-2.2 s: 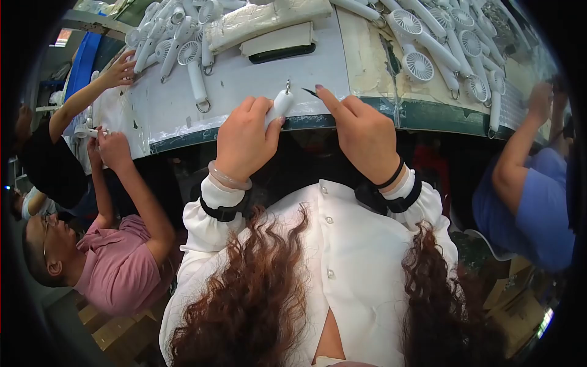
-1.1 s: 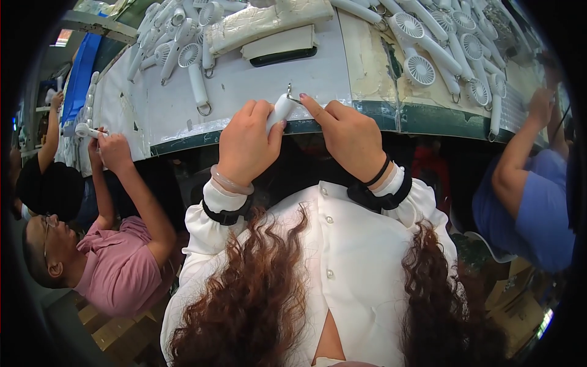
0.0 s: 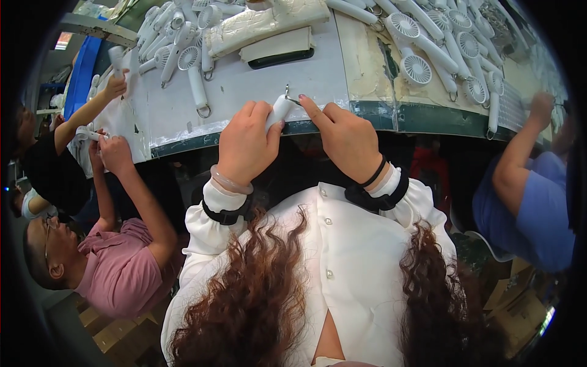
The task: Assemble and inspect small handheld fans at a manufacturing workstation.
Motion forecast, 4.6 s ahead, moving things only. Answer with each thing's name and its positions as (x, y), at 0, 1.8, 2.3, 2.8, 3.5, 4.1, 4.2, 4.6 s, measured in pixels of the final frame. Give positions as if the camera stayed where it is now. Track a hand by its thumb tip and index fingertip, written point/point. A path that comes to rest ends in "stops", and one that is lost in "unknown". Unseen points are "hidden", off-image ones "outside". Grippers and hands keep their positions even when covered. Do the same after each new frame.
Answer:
white handheld fan: (276, 115) (274, 114) (274, 113) (275, 113) (278, 137) (249, 112) (240, 91) (244, 85)
black metal tweezers: (300, 104) (312, 95) (297, 100) (298, 102) (323, 87) (309, 66) (302, 68) (329, 53)
left hand: (278, 124)/(269, 115) (276, 120)/(266, 112) (276, 121)/(266, 113) (277, 121)/(266, 113) (285, 127)/(283, 118) (253, 101)/(275, 88) (240, 93)/(257, 79) (262, 86)/(264, 78)
right hand: (326, 123)/(300, 97) (332, 115)/(312, 91) (322, 115)/(299, 96) (321, 119)/(297, 96) (317, 96)/(311, 81) (295, 86)/(288, 79) (293, 86)/(286, 79) (317, 66)/(312, 61)

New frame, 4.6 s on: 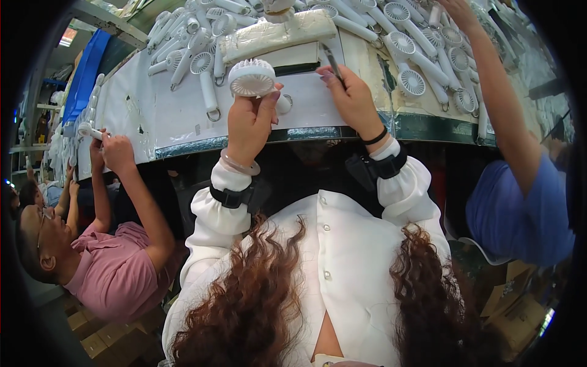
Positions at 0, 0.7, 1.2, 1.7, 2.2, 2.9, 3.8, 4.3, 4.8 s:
white handheld fan: (261, 88) (271, 85) (276, 84) (166, 77) (136, 93) (109, 106) stops
white handheld fan: (206, 84) (206, 84) (206, 84) (206, 84) (206, 84) (206, 84) (230, 75) (244, 81) (262, 83)
black metal tweezers: (334, 67) (336, 71) (339, 72) (347, 75) (350, 78) (339, 83) (332, 82) (321, 97) (327, 79)
left hand: (273, 93)/(274, 87) (284, 97)/(274, 89) (291, 112)/(266, 95) (189, 92)/(195, 85) (141, 90)/(145, 89) (198, 78)/(193, 79) (254, 84)/(242, 75) (275, 93)/(251, 80) (289, 99)/(261, 81)
right hand: (323, 78)/(318, 73) (330, 79)/(323, 76) (330, 80)/(324, 77) (337, 83)/(329, 79) (340, 85)/(332, 83) (333, 89)/(327, 85) (328, 91)/(321, 85) (319, 103)/(314, 104) (321, 92)/(319, 95)

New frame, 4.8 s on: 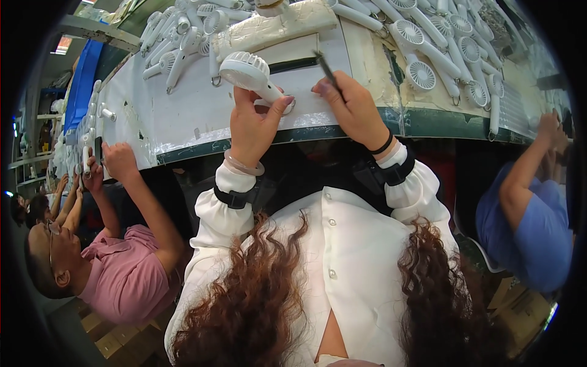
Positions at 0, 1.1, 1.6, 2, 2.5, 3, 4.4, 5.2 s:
white handheld fan: (258, 83) (267, 107) (272, 80) (268, 87) (267, 124) (289, 151) (271, 149) (270, 149)
black metal tweezers: (328, 73) (328, 75) (329, 75) (328, 74) (324, 78) (303, 87) (293, 111) (294, 114)
left hand: (288, 97)/(257, 79) (292, 110)/(284, 105) (297, 91)/(279, 87) (300, 102)/(285, 97) (300, 121)/(287, 105) (282, 144)/(289, 130) (277, 145)/(268, 111) (275, 145)/(270, 112)
right hand: (322, 88)/(320, 91) (324, 89)/(321, 88) (324, 88)/(320, 88) (324, 88)/(320, 87) (321, 94)/(316, 91) (309, 100)/(307, 93) (321, 125)/(292, 110) (322, 127)/(291, 113)

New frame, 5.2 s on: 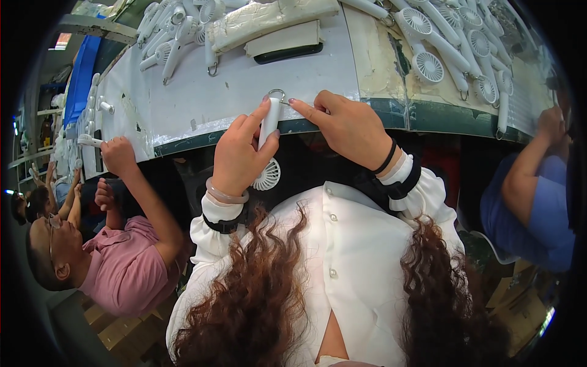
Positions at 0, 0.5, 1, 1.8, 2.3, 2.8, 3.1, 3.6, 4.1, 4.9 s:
white handheld fan: (268, 141) (267, 141) (267, 141) (267, 139) (265, 141) (266, 140) (266, 140) (266, 140) (265, 140) (266, 153)
black metal tweezers: (293, 105) (294, 105) (293, 104) (293, 103) (311, 110) (295, 97) (293, 102) (293, 100) (293, 99) (302, 94)
left hand: (274, 137)/(269, 102) (273, 137)/(268, 101) (274, 137)/(270, 101) (274, 135)/(270, 100) (272, 134)/(266, 101) (272, 133)/(265, 101) (272, 133)/(265, 101) (268, 130)/(262, 100) (270, 130)/(264, 101) (270, 132)/(280, 112)
right hand: (323, 119)/(291, 104) (323, 118)/(292, 102) (323, 118)/(291, 101) (323, 118)/(291, 103) (320, 122)/(289, 103) (322, 114)/(294, 95) (321, 117)/(292, 101) (322, 118)/(291, 104) (320, 112)/(296, 94) (303, 107)/(300, 99)

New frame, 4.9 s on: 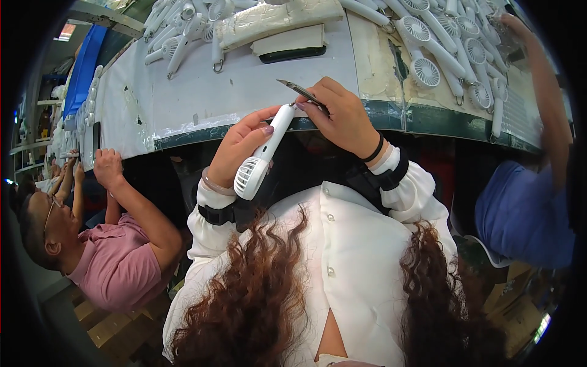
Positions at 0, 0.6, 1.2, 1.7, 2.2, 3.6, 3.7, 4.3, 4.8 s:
white handheld fan: (267, 150) (273, 151) (273, 151) (275, 150) (278, 150) (271, 147) (273, 148) (280, 148) (282, 147)
black metal tweezers: (305, 94) (301, 97) (307, 91) (299, 100) (295, 100) (306, 96) (303, 98) (293, 104) (297, 104)

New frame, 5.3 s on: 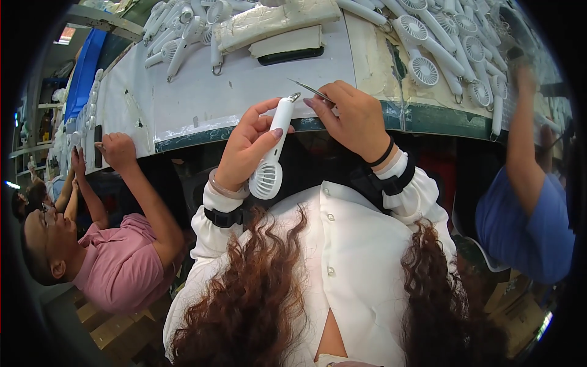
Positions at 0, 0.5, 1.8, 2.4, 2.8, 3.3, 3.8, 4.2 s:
white handheld fan: (274, 146) (272, 141) (265, 122) stops
left hand: (280, 133)/(280, 101) (277, 138)/(273, 100) (264, 125)/(271, 100) (266, 124)/(273, 99) (264, 129)/(274, 102) (258, 127)/(275, 98) stops
right hand: (320, 99)/(321, 95) (327, 109)/(327, 103) (324, 94)/(310, 84) (321, 87)/(306, 79) (322, 84)/(304, 80) (324, 90)/(305, 86) stops

